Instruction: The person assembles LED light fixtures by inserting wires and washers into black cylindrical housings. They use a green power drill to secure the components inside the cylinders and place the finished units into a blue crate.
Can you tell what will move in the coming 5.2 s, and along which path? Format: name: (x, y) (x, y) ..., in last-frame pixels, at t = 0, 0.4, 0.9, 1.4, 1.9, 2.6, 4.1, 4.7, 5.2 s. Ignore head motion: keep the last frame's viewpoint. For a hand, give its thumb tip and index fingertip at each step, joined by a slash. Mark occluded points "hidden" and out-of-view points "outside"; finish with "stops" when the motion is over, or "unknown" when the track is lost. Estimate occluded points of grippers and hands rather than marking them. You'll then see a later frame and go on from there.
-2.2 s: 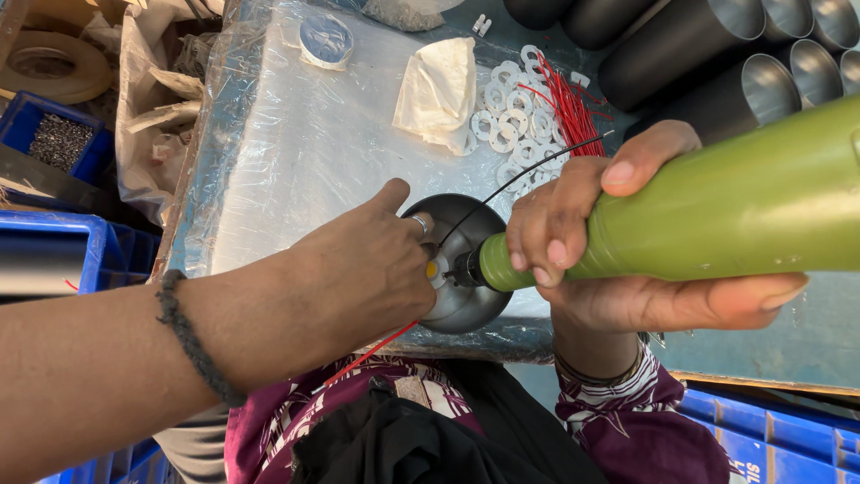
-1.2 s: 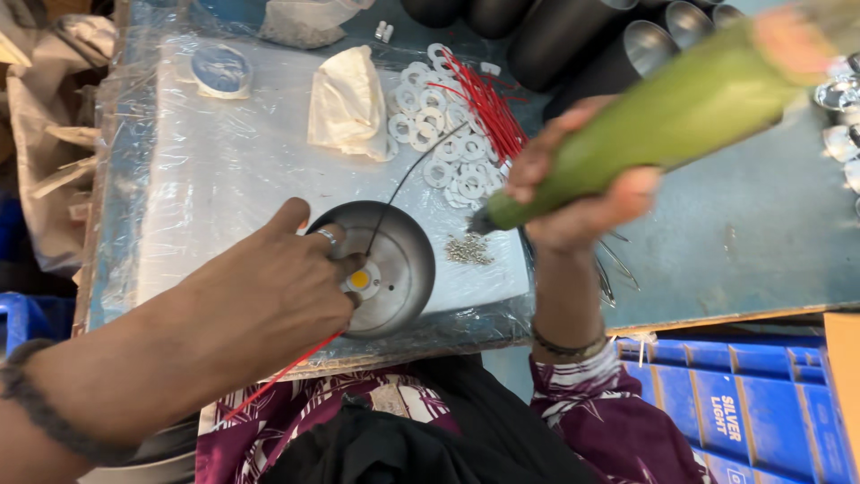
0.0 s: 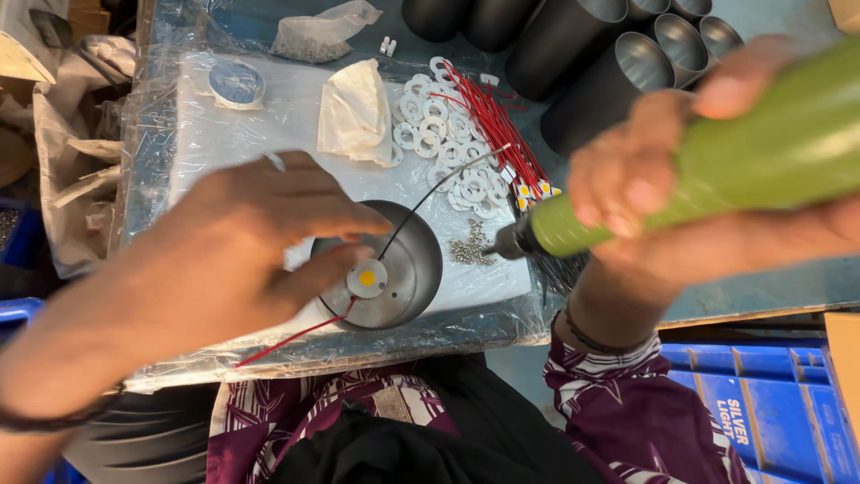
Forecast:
green power drill: (719, 164) (568, 160) (643, 152) (738, 107) (685, 53) (650, 62) (497, 131) (497, 133) (635, 184)
left hand: (347, 268)/(377, 232) (340, 270)/(358, 233) (360, 280)/(368, 242) (418, 295)/(417, 247) (404, 266)/(378, 246) (349, 253)/(361, 203) (410, 331)/(343, 200) (409, 331)/(350, 204) (407, 336)/(347, 210)
right hand: outside/(713, 117) (581, 194)/(523, 150) (669, 215)/(564, 159) outside outside outside/(587, 18) (482, 245)/(357, 175) (488, 246)/(377, 188) (740, 259)/(546, 167)

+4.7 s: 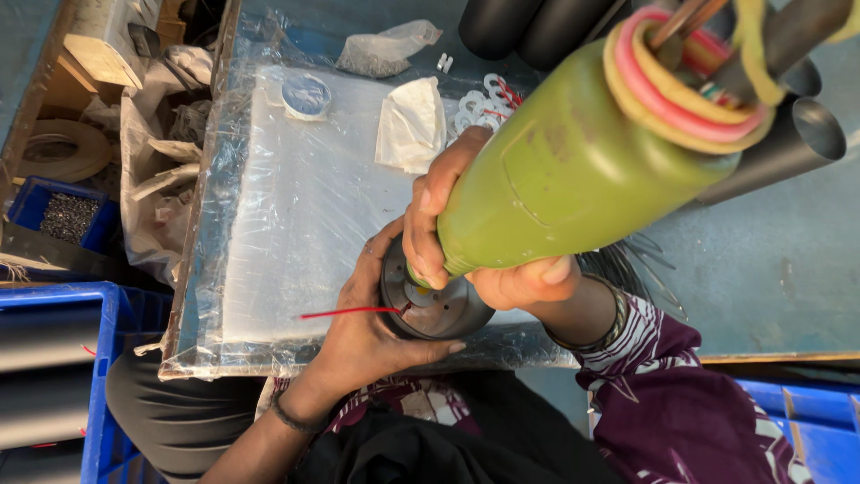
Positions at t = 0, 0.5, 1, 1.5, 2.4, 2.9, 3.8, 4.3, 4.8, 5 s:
green power drill: (571, 164) (711, 222) (656, 237) (678, 275) outside outside outside hidden hidden hidden
black cylindrical housing with LED: (434, 288) (437, 285) (441, 286) (438, 283) (411, 293) (398, 303) (402, 333) (407, 327) (444, 329) (448, 329)
left hand: (456, 348)/(408, 218) (452, 351)/(403, 224) (461, 351)/(414, 229) (458, 349)/(396, 232) (393, 357)/(390, 238) (397, 363)/(386, 238) (408, 402)/(405, 271) (400, 402)/(398, 270) (423, 392)/(435, 270) (429, 391)/(445, 272)
right hand: (569, 280)/(447, 210) (834, 312)/(621, 201) (768, 320)/(585, 219) (692, 367)/(553, 239) (394, 362)/(390, 316) (412, 316)/(411, 306) (431, 354)/(425, 325) (411, 366)/(411, 340) (417, 351)/(424, 340) (430, 363)/(432, 351)

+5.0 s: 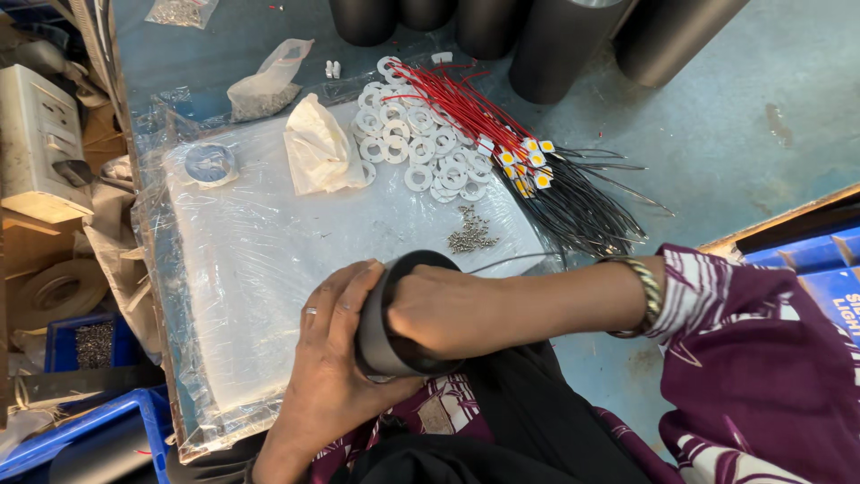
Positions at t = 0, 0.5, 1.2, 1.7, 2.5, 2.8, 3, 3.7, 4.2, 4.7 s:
black cylindrical housing with LED: (400, 316) (397, 323) (393, 327) (400, 324) (398, 327) (395, 325) (311, 301) (274, 271) (289, 290) (229, 273)
left hand: (417, 378)/(374, 265) (429, 378)/(379, 277) (436, 381)/(387, 283) (437, 385)/(399, 283) (438, 384)/(403, 289) (436, 385)/(408, 304) (365, 347)/(230, 286) (187, 305)/(228, 270) (205, 314)/(242, 297) (171, 323)/(158, 286)
right hand: (409, 352)/(409, 339) (417, 351)/(411, 342) (428, 363)/(421, 348) (435, 356)/(426, 343) (440, 350)/(438, 337) (427, 349)/(418, 331) (436, 372)/(433, 355) (339, 338)/(328, 308) (376, 381)/(376, 390) (394, 370)/(389, 394)

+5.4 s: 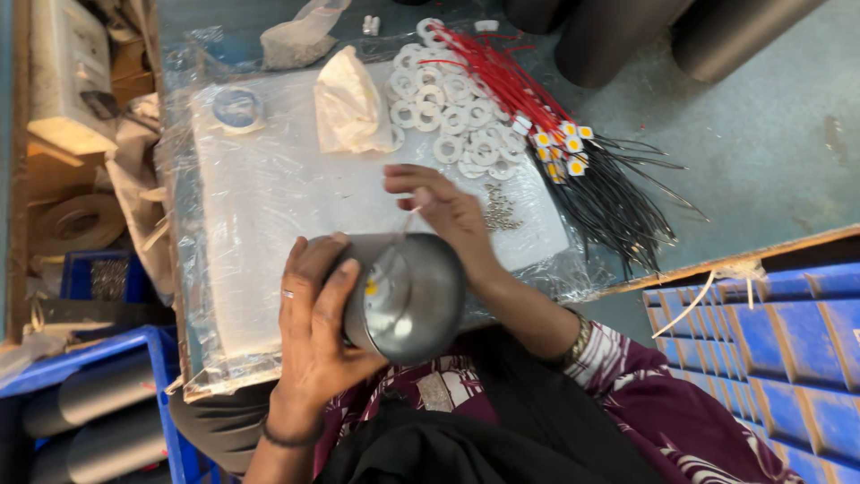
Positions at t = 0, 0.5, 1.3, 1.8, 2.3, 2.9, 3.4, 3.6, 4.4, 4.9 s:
black cylindrical housing with LED: (392, 293) (361, 289) (350, 270) (352, 286) (358, 290) (364, 294) (363, 288) (361, 290) stops
left hand: (409, 333)/(351, 256) (403, 313)/(325, 259) (393, 309)/(281, 243) (393, 321)/(294, 251) (400, 319)/(317, 257) (403, 323)/(323, 264) (403, 322)/(324, 260) (401, 320)/(323, 258) (399, 320)/(338, 269) (402, 321)/(336, 267)
right hand: (419, 191)/(387, 185) (341, 299)/(335, 274) (375, 292)/(379, 281) (366, 302)/(377, 287) (374, 305)/(387, 290) (361, 315)/(366, 299) (359, 318)/(364, 291) (358, 317)/(360, 291) (387, 345)/(379, 328) (391, 307)/(394, 294)

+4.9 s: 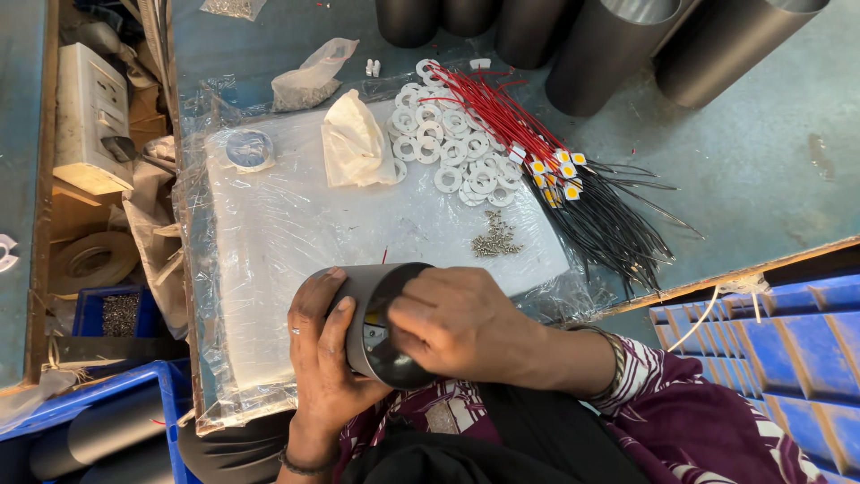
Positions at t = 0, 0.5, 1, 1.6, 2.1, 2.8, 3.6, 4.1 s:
black cylindrical housing with LED: (372, 323) (373, 319) (371, 319) (374, 304) (302, 286) (200, 289) outside outside
left hand: (413, 348)/(350, 297) (421, 349)/(363, 295) (425, 349)/(369, 296) (409, 346)/(332, 281) (220, 305)/(258, 256) (102, 327)/(137, 285) outside (214, 417)/(180, 435)
right hand: (403, 334)/(406, 321) (397, 345)/(394, 325) (400, 335)/(405, 313) (411, 335)/(400, 324) (373, 347)/(357, 325) (391, 327)/(388, 337) (314, 419)/(312, 420) outside

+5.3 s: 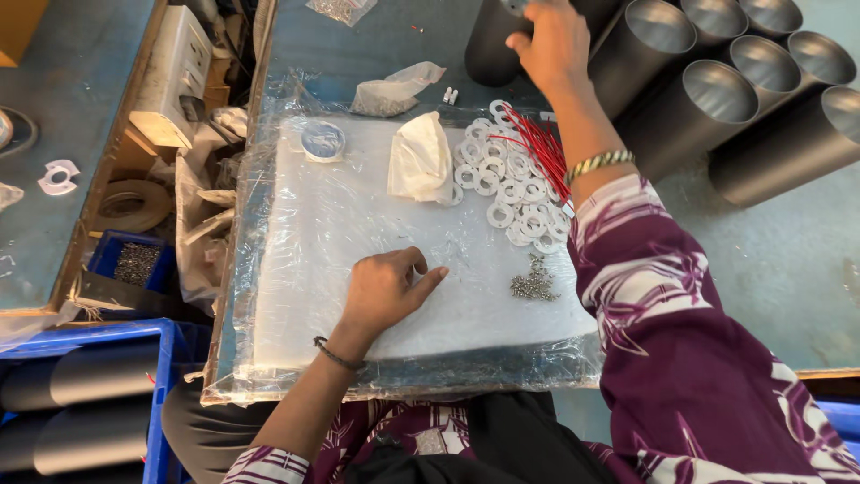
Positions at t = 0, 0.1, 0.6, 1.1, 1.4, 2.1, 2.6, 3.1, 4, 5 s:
black cylindrical housing: hidden (507, 41) (605, 117) (444, 359) (410, 316) (432, 312) stops
LED chip with red and black wires: hidden hidden hidden hidden hidden (589, 238) (495, 232) (408, 154) (453, 201) (451, 207)
white plastic ring washer: hidden hidden hidden hidden hidden hidden hidden (486, 178) (456, 198) (451, 203)
left hand: (442, 271)/(417, 274) (442, 272)/(418, 275) (461, 281)/(432, 228) (453, 404)/(387, 310) (426, 381)/(360, 279) (486, 328)/(481, 275) (470, 242)/(479, 234) (404, 160)/(402, 159) (439, 202)/(433, 203) (440, 208)/(433, 215)

